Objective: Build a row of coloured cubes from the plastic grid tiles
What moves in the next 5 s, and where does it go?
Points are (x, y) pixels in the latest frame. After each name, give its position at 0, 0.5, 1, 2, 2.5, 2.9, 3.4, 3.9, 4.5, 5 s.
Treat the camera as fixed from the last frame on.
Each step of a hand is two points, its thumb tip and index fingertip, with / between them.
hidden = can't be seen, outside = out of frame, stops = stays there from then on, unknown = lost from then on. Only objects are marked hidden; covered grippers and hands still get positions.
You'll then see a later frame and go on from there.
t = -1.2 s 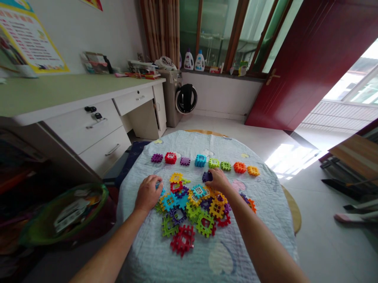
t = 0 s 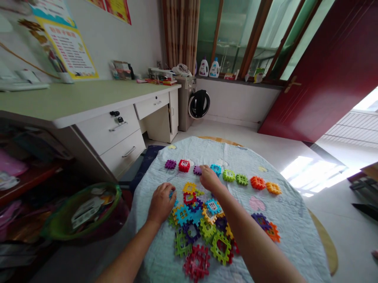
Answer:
purple solid tile: (198, 170) (195, 172) (195, 173) (172, 181) (173, 182) (167, 163) (171, 163) stops
left hand: (175, 192)/(175, 191) (175, 193)/(175, 192) (174, 193)/(175, 192) (168, 192)/(168, 179) (171, 189)/(175, 178) (164, 170)/(169, 161) (166, 168)/(174, 161) (167, 170)/(174, 163) (161, 186)/(160, 169) (162, 190)/(166, 184)
right hand: (204, 176)/(199, 172) (198, 178)/(196, 171) (197, 179)/(195, 169) (201, 187)/(199, 174) (260, 243)/(259, 231) unknown

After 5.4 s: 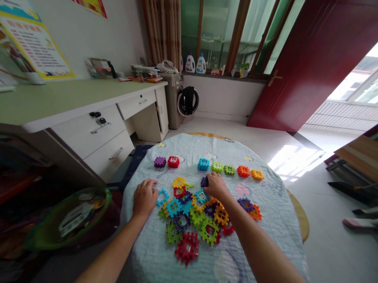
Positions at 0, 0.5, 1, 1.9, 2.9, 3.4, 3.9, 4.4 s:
dark indigo solid tile: (205, 182) (187, 164) stops
dark indigo frame tile: (204, 185) (187, 167) stops
yellow window tile: (221, 215) (221, 215) (221, 215) (221, 215) (222, 213) (218, 204) (222, 207) (222, 208)
right hand: (207, 188)/(207, 182) (189, 171)/(189, 163) (187, 172)/(186, 163) (244, 183)/(243, 177) (223, 217)/(226, 201) (221, 206)/(217, 197) (224, 198)/(223, 190) (186, 207)/(184, 205)

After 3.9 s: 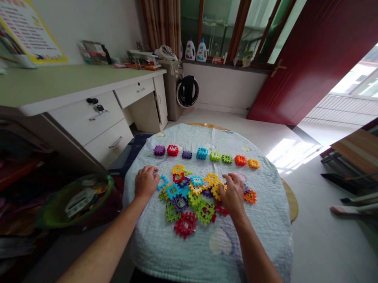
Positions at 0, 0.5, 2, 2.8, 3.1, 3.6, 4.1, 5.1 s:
dark indigo window tile: (241, 188) (241, 188) (240, 186) (240, 187) (239, 186) (231, 177) (203, 168) (200, 168)
right hand: (220, 183)/(220, 177) (184, 191)/(182, 189) (239, 185)/(243, 184) (241, 189)/(244, 183) (236, 188)/(241, 183) (228, 179)/(229, 171) (204, 173)/(200, 164) (200, 173)/(198, 165)

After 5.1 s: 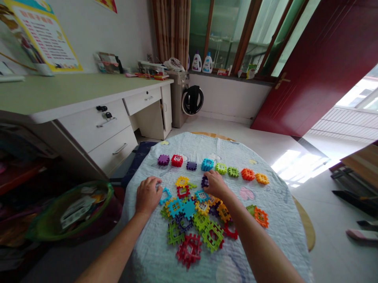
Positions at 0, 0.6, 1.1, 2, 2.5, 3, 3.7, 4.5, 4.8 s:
dark indigo window tile: (206, 182) (190, 164) stops
yellow window tile: (223, 212) (223, 212) (223, 212) (223, 212) (223, 212) (236, 215) (230, 205) (243, 222) (253, 222)
yellow grid tile: hidden hidden hidden (222, 198) (222, 198) (222, 198) (228, 202) (244, 205) (244, 205)
right hand: (205, 187)/(204, 178) (191, 168)/(189, 162) (190, 168)/(188, 161) (240, 204)/(240, 198) (237, 208)/(233, 206) (238, 215)/(233, 207) (225, 207)/(226, 197) (242, 229)/(243, 216) (251, 225)/(253, 225)

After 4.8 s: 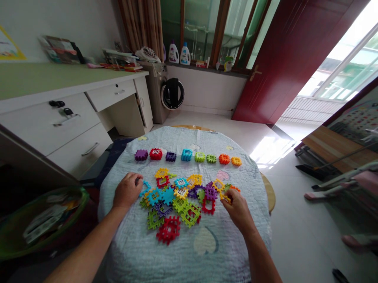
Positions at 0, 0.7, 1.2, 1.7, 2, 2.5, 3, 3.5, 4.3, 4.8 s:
yellow window tile: (225, 197) (222, 202) (222, 183) (217, 184) (216, 184) (237, 163) (235, 159) stops
yellow grid tile: (219, 186) (219, 186) (218, 185) (215, 187) (215, 186) (236, 165) (234, 162) hidden hidden hidden
right hand: (224, 199)/(225, 200) (222, 208)/(215, 195) (218, 185)/(222, 178) (216, 188)/(218, 181) (216, 188)/(217, 180) (237, 169)/(237, 160) (237, 164)/(234, 156) (238, 163)/(237, 152) (232, 195)/(236, 187) (232, 193)/(239, 187)

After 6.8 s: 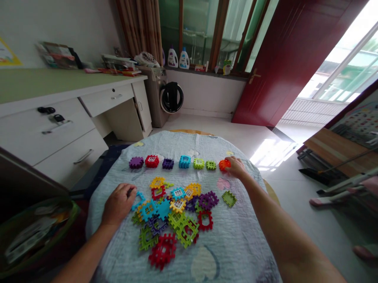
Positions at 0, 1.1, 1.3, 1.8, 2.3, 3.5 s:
purple grid tile: (208, 200) (208, 199) (213, 196) (213, 196) (213, 194) (211, 197)
right hand: (227, 168)/(224, 161) (204, 204)/(204, 193) (211, 199)/(213, 189) (215, 196)/(215, 189) (213, 199)/(214, 190) (210, 205)/(213, 194)

